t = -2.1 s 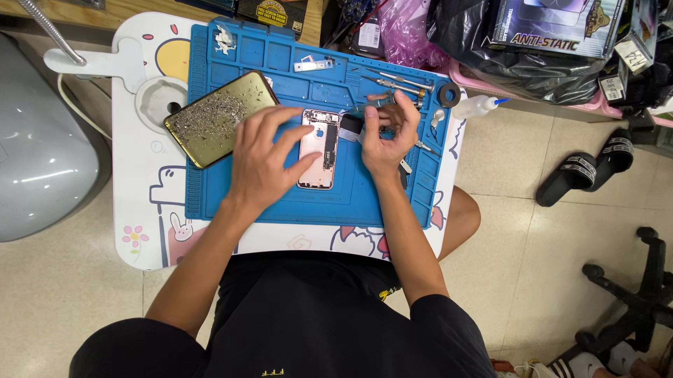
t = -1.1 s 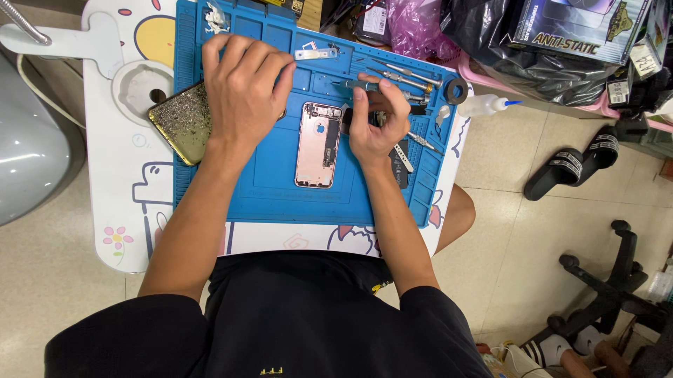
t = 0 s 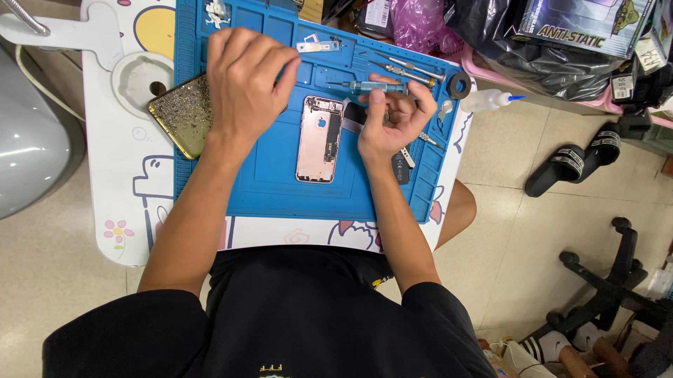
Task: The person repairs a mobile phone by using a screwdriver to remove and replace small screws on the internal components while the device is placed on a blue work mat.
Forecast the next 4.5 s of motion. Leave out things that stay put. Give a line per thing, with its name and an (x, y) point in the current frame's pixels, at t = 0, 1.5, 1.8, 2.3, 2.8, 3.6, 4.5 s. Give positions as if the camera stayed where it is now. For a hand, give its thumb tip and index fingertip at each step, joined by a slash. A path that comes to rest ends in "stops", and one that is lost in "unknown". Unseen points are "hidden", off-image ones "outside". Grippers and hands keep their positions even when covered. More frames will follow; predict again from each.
blue precision screwdriver: (373, 86) (407, 113) (399, 120) (308, 129) (376, 88) (392, 79) (514, 143)
left hand: (299, 52)/(293, 58) (355, 109)/(357, 100) (300, 61)/(305, 51) (255, 27)/(256, 9) outside outside (410, 110)/(413, 118)
right hand: (379, 92)/(409, 87) (411, 119)/(456, 112) (406, 124)/(440, 112) (311, 135)/(339, 119) (382, 96)/(408, 97) (396, 90)/(418, 95) (534, 151)/(597, 147)

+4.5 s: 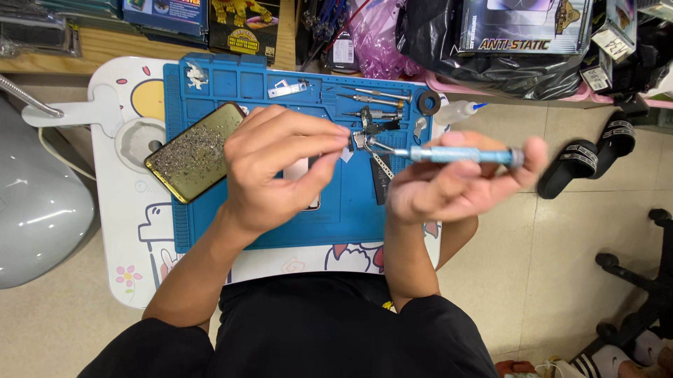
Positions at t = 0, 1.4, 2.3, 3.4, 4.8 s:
blue precision screwdriver: (454, 154) (465, 204) (461, 209) (494, 151) (336, 135)
left hand: (340, 140)/(343, 146) (365, 177)/(384, 173) (373, 183)/(379, 173) (321, 108)/(327, 90) (315, 185)/(305, 145)
right hand: (471, 160)/(532, 148) (481, 225)/(553, 218) (476, 226)/(543, 223) (523, 164)/(593, 149) (338, 139)/(351, 121)

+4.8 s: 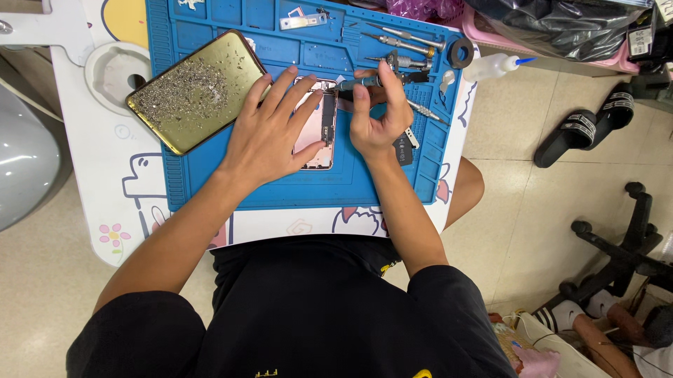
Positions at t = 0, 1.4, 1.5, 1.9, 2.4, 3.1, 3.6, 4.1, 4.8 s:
blue precision screwdriver: (360, 83) (352, 87) (352, 87) (352, 88) (353, 87) (352, 88) (351, 89) (350, 88) (342, 90)
right hand: (361, 88)/(381, 66) (356, 92)/(372, 74) (355, 91)/(371, 74) (357, 91)/(373, 75) (357, 91)/(373, 74) (356, 92)/(371, 77) (354, 94)/(367, 77) (355, 95)/(369, 73) (355, 97)/(353, 85)

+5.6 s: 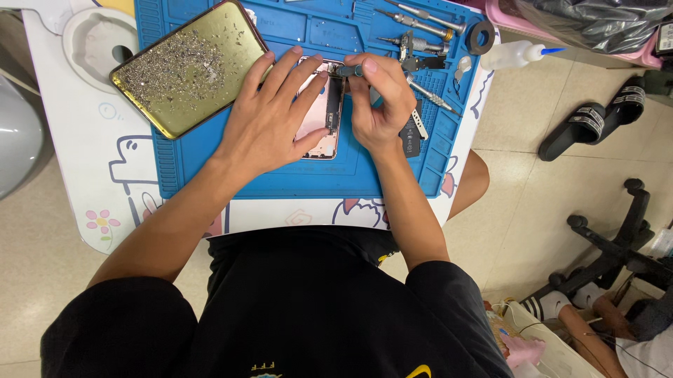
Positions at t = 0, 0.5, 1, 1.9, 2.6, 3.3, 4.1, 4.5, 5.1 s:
blue precision screwdriver: (349, 71) (338, 73) (340, 70) (372, 52) (369, 53) (381, 40) (387, 44) (387, 44) (359, 38)
left hand: (328, 128)/(321, 75) (327, 127)/(321, 77) (327, 127)/(321, 75) (326, 127)/(321, 82) (312, 97)/(300, 78) stops
right hand: (360, 75)/(364, 67) (351, 80)/(345, 74) (353, 78)/(350, 67) (377, 60)/(399, 38) (372, 61)/(396, 41) (392, 50)/(416, 39) (396, 56)/(418, 39) (395, 55)/(418, 39) (372, 58)/(388, 56)

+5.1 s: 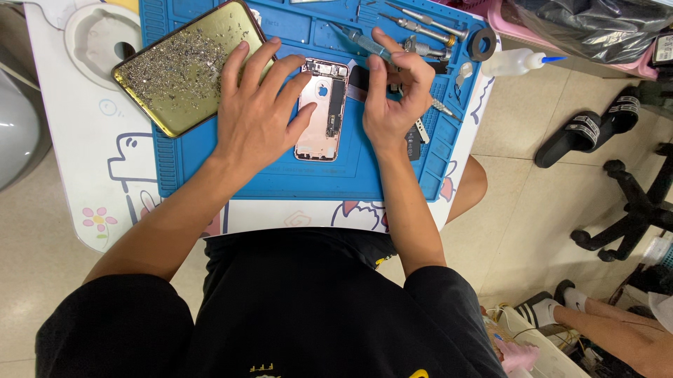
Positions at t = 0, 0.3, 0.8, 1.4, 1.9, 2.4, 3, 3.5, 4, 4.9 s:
blue precision screwdriver: (364, 43) (361, 44) (360, 45) (366, 69) (360, 71) stops
left hand: (316, 101)/(305, 79) (315, 100)/(305, 77) (315, 100)/(305, 77) (317, 93)/(307, 84) (312, 88)/(305, 89) (310, 85)/(305, 93) stops
right hand: (376, 62)/(393, 61) (370, 63)/(387, 56) (369, 63)/(387, 58) (385, 69)/(404, 50) (375, 71)/(393, 53) (386, 71)/(404, 50) (381, 73)/(399, 54) stops

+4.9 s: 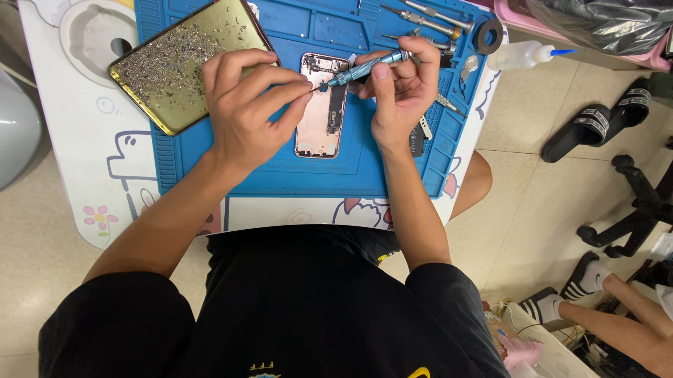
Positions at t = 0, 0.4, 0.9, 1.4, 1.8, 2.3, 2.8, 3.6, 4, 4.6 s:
blue precision screwdriver: (364, 69) (361, 71) (361, 67) (370, 63) (376, 62) (366, 66) (368, 69) (374, 70) (369, 73) (358, 74)
left hand: (311, 80)/(307, 90) (312, 80)/(308, 89) (313, 81)/(306, 91) (321, 91)/(309, 84) (319, 98)/(314, 83) (311, 95)/(324, 65) (302, 93)/(319, 73) (298, 85)/(319, 78) stops
right hand: (381, 68)/(400, 48) (377, 69)/(398, 52) (374, 77)/(400, 39) (378, 69)/(417, 31) (380, 71)/(410, 43) (371, 73)/(394, 51) (371, 76)/(394, 53) (377, 77)/(407, 51) (374, 79)/(398, 56) (361, 80)/(379, 59)

